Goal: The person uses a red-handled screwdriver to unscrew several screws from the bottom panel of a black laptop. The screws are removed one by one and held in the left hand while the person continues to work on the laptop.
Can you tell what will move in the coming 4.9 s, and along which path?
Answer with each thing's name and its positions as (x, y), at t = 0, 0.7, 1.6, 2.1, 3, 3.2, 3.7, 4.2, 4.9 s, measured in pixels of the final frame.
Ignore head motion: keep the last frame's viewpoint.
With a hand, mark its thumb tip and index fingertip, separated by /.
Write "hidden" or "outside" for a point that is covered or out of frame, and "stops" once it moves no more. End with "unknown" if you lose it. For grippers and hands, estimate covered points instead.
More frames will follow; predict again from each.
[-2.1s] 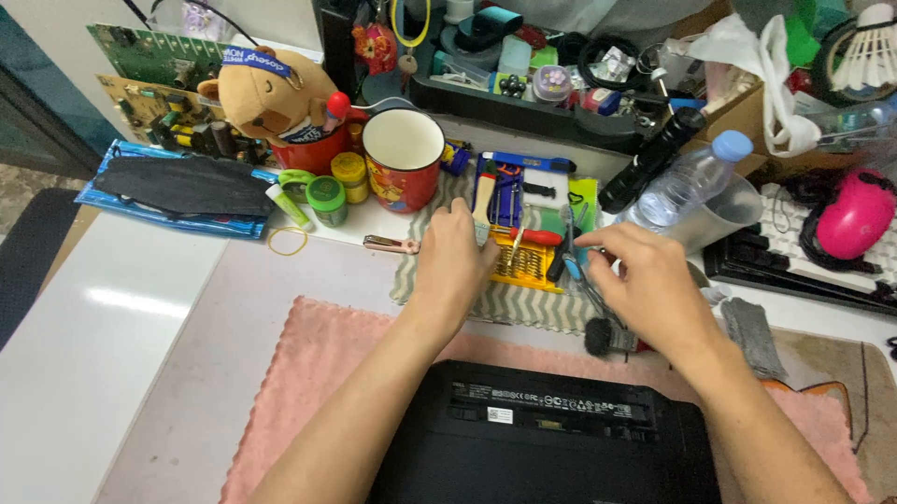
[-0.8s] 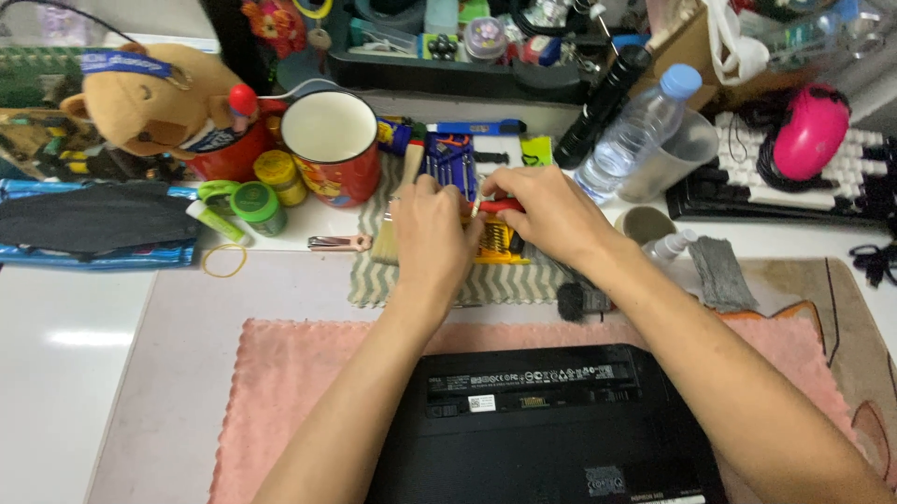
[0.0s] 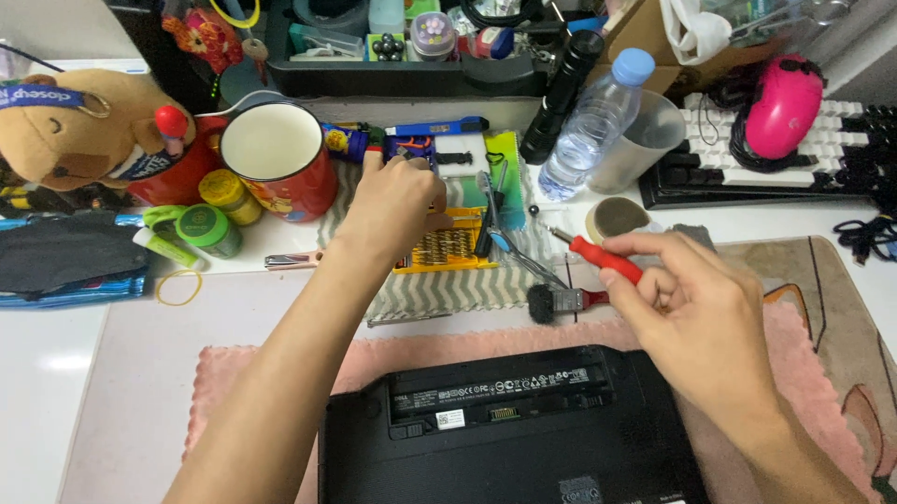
red-handled screwdriver: (603, 258) (575, 301) (560, 406) (613, 401) (622, 406) (620, 409) (621, 372) (696, 414) (857, 492)
blue and metal pliers: (505, 244) (505, 244) (505, 244) (507, 258) (377, 254) stops
thin metal spudger: (409, 318) (409, 318) (409, 318) hidden hidden hidden (394, 323) (532, 382) (787, 492)
black screwdriver handle: (488, 225) hidden (435, 149) (418, 142) stops
left hand: (450, 227)/(435, 218) (493, 227)/(469, 219) (422, 149)/(406, 145) (500, 263)/(502, 245) (329, 256)/(367, 242) (319, 270)/(361, 241) (367, 327)/(364, 327) (356, 345)/(352, 338) (793, 451)/(768, 435)
right hand: (611, 273)/(610, 251) (565, 299)/(552, 271) (550, 417)/(529, 377) (607, 405)/(585, 353) (621, 404)/(605, 349) (621, 413)/(616, 333) (619, 370)/(605, 325) (691, 410)/(666, 368) (779, 485)/(761, 457)

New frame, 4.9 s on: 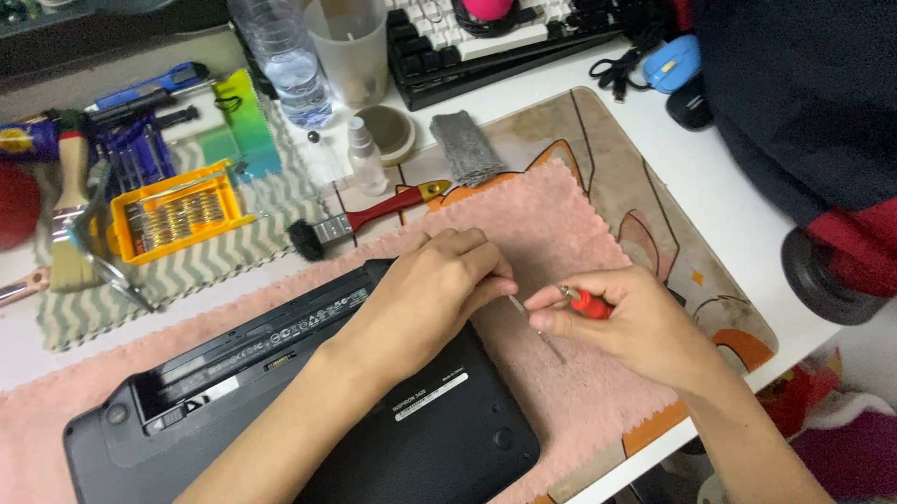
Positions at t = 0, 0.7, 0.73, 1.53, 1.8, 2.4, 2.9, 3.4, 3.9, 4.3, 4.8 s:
red-handled screwdriver: (589, 304) (471, 218) (450, 215) (360, 227) (342, 234) (333, 242) (338, 247) (325, 257) (320, 260) (319, 257) (324, 252)
thin metal spudger: (535, 328) (491, 290) stops
left hand: (514, 290)/(499, 284) (291, 281)/(301, 273) (296, 279)/(307, 269) (337, 285)/(335, 257) (336, 286)/(335, 254) (337, 288)/(338, 252) (333, 290)/(341, 262) (339, 292)/(345, 264) (343, 290)/(346, 270) stops
right hand: (535, 324)/(526, 306) (461, 232)/(438, 195) (444, 232)/(417, 194) (351, 241)/(375, 200) (332, 258)/(335, 211) (328, 257)/(324, 219) (321, 259)/(339, 244) (321, 259)/(316, 238) (336, 248)/(315, 244) (328, 248)/(310, 226) (315, 260)/(310, 233)

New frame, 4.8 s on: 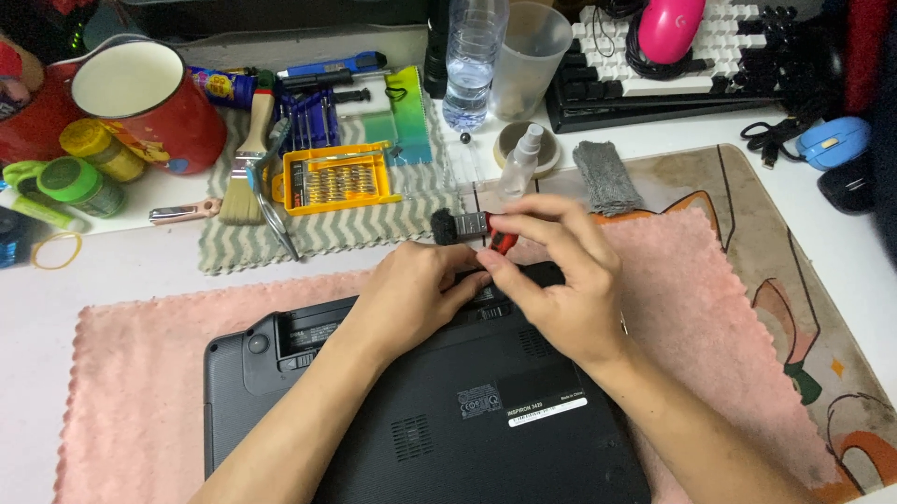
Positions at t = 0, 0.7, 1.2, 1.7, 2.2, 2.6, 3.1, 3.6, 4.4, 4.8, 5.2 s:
red-handled screwdriver: (502, 241) (497, 244) (494, 248) (502, 244) (491, 261) (487, 264) (488, 263) (489, 262) (521, 208) (459, 186) (346, 237)
left hand: (479, 282)/(479, 273) (480, 280)/(485, 273) (482, 282)/(486, 271) (474, 286)/(479, 267) (472, 288)/(473, 267) (479, 290)/(455, 296) (469, 290)/(464, 287) (474, 286)/(464, 290) (480, 279)/(482, 274) (478, 272)/(480, 267) (291, 294)/(287, 310)
right hand: (487, 247)/(497, 220) (486, 249)/(494, 222) (501, 234)/(509, 227) (514, 229)/(489, 207) (499, 258)/(480, 251) (503, 279)/(481, 268) (478, 266)/(488, 256) (489, 278)/(478, 261) (511, 217)/(485, 208) (434, 220)/(411, 180) (334, 263)/(319, 202)

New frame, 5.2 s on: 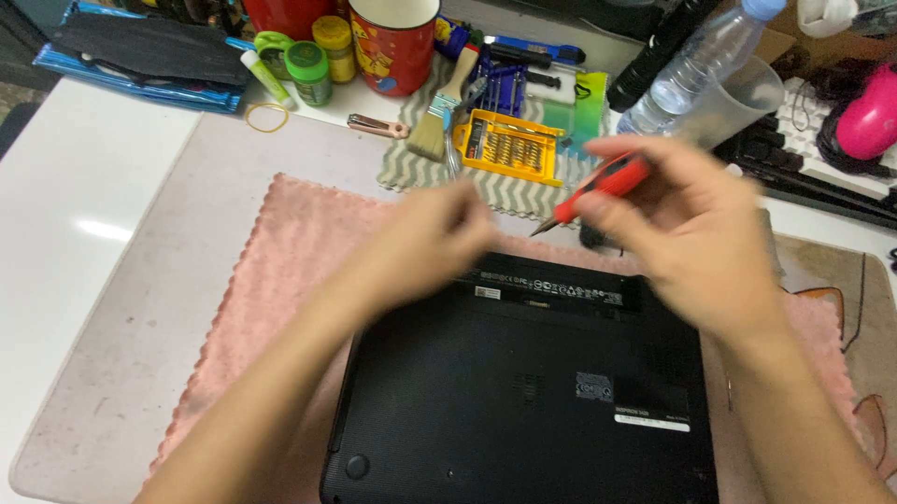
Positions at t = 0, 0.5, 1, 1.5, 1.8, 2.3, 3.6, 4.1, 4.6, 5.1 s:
red-handled screwdriver: (600, 189) (461, 209) (448, 213) (450, 215) (441, 232) hidden (450, 227) (449, 227) (464, 226) (482, 200)
left hand: (483, 223)/(475, 235) (409, 195)/(424, 187) (395, 175)/(424, 184) (390, 174)/(421, 188) (390, 175)/(424, 186) (390, 175)/(424, 187) (390, 174)/(424, 185) stops
right hand: (579, 207)/(588, 152) (456, 225)/(444, 183) (444, 231)/(430, 190) (425, 231)/(471, 209) (464, 238)/(453, 234) (420, 232)/(454, 213) (427, 262)/(444, 225) (444, 244)/(430, 238) (426, 253)/(442, 220) (444, 223)/(449, 206)

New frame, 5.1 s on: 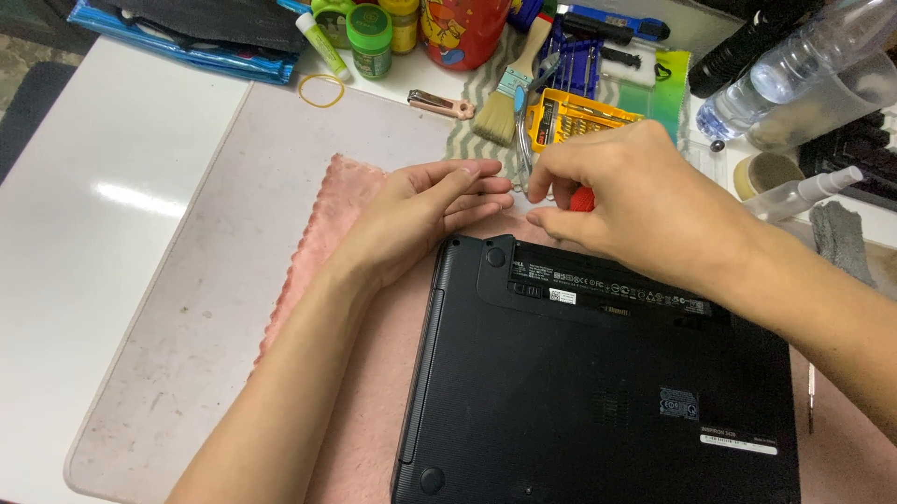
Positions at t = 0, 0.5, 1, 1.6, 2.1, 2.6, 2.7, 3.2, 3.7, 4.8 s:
red-handled screwdriver: (582, 200) (579, 240) (576, 275) (573, 274) (567, 198) (548, 208) (549, 209) (536, 225) hidden (530, 226)
left hand: (478, 166)/(499, 170) (471, 158)/(499, 166) (472, 160)/(499, 169) (475, 161)/(501, 171) (496, 177)/(534, 206) (502, 181)/(532, 222) (503, 182)/(537, 218) (490, 213)/(537, 186) (518, 257)/(523, 238) (528, 264)/(501, 246)
right hand: (532, 223)/(541, 205) (531, 243)/(527, 244) (531, 241)/(529, 247) (530, 241)/(523, 246) (519, 230)/(535, 214) (502, 230)/(518, 220) (504, 231)/(520, 218) (517, 234)/(502, 228) (506, 227)/(528, 210) (533, 228)/(520, 225)

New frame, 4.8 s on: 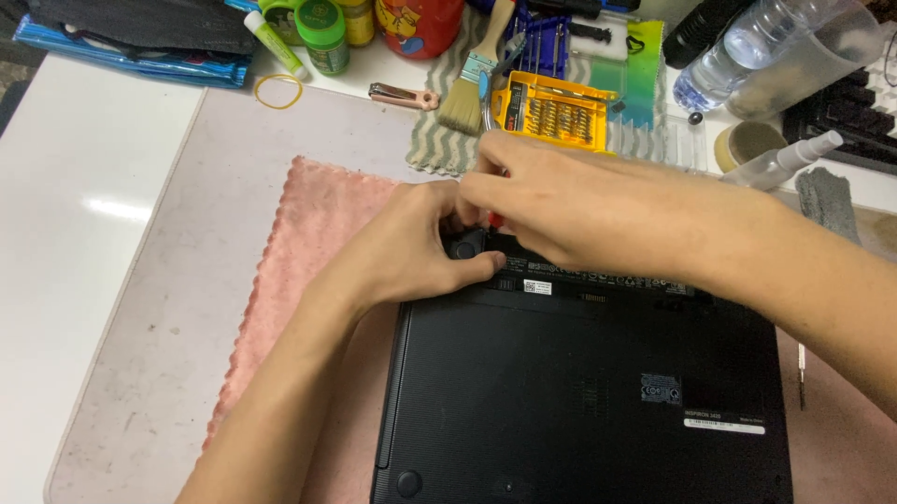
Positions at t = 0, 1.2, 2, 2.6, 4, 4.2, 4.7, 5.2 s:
red-handled screwdriver: (496, 220) (678, 218) (497, 172) (510, 177) (427, 214) (431, 223) (414, 225) (400, 234)
left hand: (499, 258)/(469, 242) (411, 225)/(411, 223) (405, 193)/(414, 196) (412, 184)/(433, 190) (430, 222)/(440, 221) (449, 207)/(445, 207) (455, 209)/(454, 212) (462, 213)/(460, 209)
right hand: (498, 222)/(486, 219) (660, 236)/(679, 188) (483, 191)/(488, 123) (492, 196)/(502, 136) (415, 250)/(446, 195) (412, 263)/(470, 223) (451, 243)/(452, 252) (401, 272)/(390, 222)

